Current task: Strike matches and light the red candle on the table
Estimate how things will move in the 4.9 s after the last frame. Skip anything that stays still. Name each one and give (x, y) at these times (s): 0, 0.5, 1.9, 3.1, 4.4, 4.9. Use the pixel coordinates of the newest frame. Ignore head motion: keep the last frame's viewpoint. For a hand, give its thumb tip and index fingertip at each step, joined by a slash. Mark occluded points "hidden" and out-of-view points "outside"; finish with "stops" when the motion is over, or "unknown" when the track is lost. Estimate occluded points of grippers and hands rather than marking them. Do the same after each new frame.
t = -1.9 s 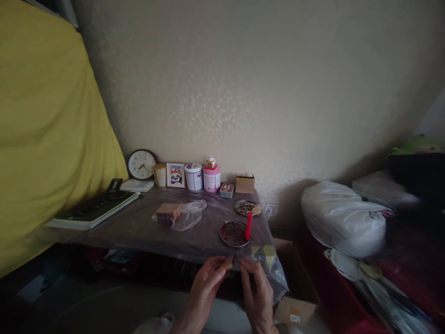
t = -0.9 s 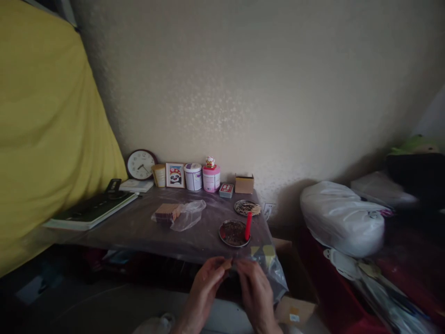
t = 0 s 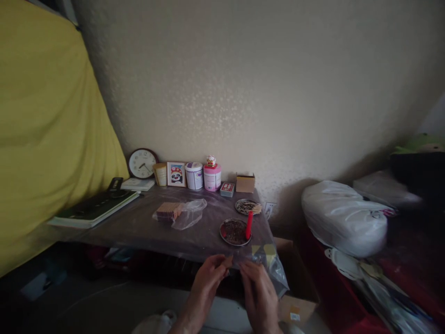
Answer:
small brown matchbox: (227, 263) (224, 264) (223, 267) (222, 272) (219, 298) (221, 308)
wooden matchstick: (237, 263) (248, 255) hidden hidden hidden hidden
left hand: (225, 265)/(227, 259) (216, 260)/(223, 259) (220, 266)/(225, 258) (217, 268)/(224, 260) (220, 283)/(231, 292) (222, 290)/(233, 295)
right hand: (244, 270)/(239, 265) (253, 258)/(251, 257) (231, 280)/(229, 279) (229, 284)/(225, 284) (237, 292)/(230, 299) (241, 298)/(233, 306)

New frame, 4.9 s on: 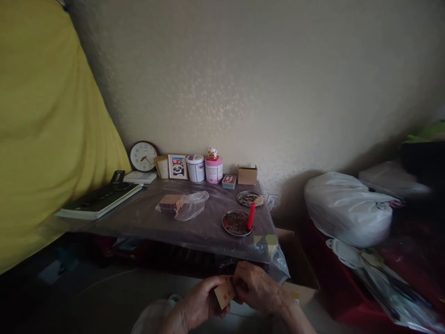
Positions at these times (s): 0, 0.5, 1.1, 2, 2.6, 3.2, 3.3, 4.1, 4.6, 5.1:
small brown matchbox: (224, 294) (222, 295) (225, 302) (225, 287) (229, 287) (227, 273) (227, 274) (229, 281) stops
wooden matchstick: hidden hidden hidden (228, 265) (239, 255) (239, 258) (239, 258) (240, 261) (237, 266) (236, 265)
wooden matchstick: hidden hidden hidden (235, 275) (237, 270) (238, 266) (238, 266) (236, 267) hidden hidden
left hand: (225, 278)/(236, 282) (223, 279)/(235, 282) (226, 287)/(234, 281) (222, 274)/(229, 264) (227, 277)/(231, 265) (229, 286)/(228, 263) (228, 288)/(228, 266) (233, 275)/(236, 269) (235, 268)/(235, 275) (234, 267)/(236, 273)
right hand: (243, 285)/(236, 292) (241, 284)/(232, 291) (241, 294)/(236, 293) (248, 277)/(241, 279) (241, 261)/(242, 264) (248, 258)/(250, 261) (248, 258)/(250, 263) (242, 263)/(243, 266) (241, 264)/(242, 267) (238, 267)/(238, 267)

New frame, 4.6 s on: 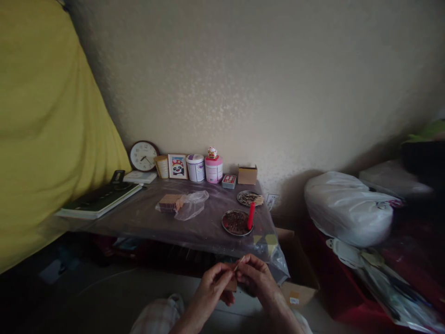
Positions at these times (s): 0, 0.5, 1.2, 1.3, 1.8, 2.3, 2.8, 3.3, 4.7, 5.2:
small brown matchbox: (231, 283) (230, 281) (230, 279) (230, 279) (229, 268) (228, 261) (230, 257) (230, 255) (228, 256) (217, 256)
wooden matchstick: (237, 265) (236, 265) (239, 262) (240, 261) (242, 259) (239, 257) (236, 254) hidden (253, 245) (257, 239)
left hand: (234, 268)/(235, 275) (234, 267)/(236, 273) (234, 266)/(233, 273) (234, 265)/(234, 273) (229, 269)/(232, 256) (229, 270)/(229, 251) (229, 262)/(231, 252) (227, 265)/(230, 254) (228, 260)/(231, 256) (216, 257)/(219, 254)
right hand: (240, 264)/(242, 267) (237, 266)/(238, 266) (237, 263)/(234, 263) (236, 264)/(233, 263) (247, 258)/(247, 257) (245, 263)/(243, 259) (243, 265)/(239, 257) (244, 263)/(240, 256) (256, 252)/(251, 247) unknown

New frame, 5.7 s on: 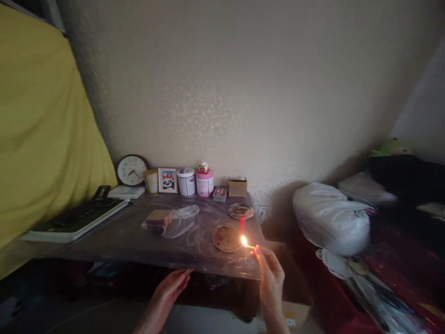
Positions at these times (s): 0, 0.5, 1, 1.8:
wooden matchstick: (250, 247) (252, 238) (251, 235) (250, 221)
right hand: (257, 251)/(256, 249) (260, 243)/(260, 243) (259, 239)/(260, 240) (256, 223)/(256, 223)

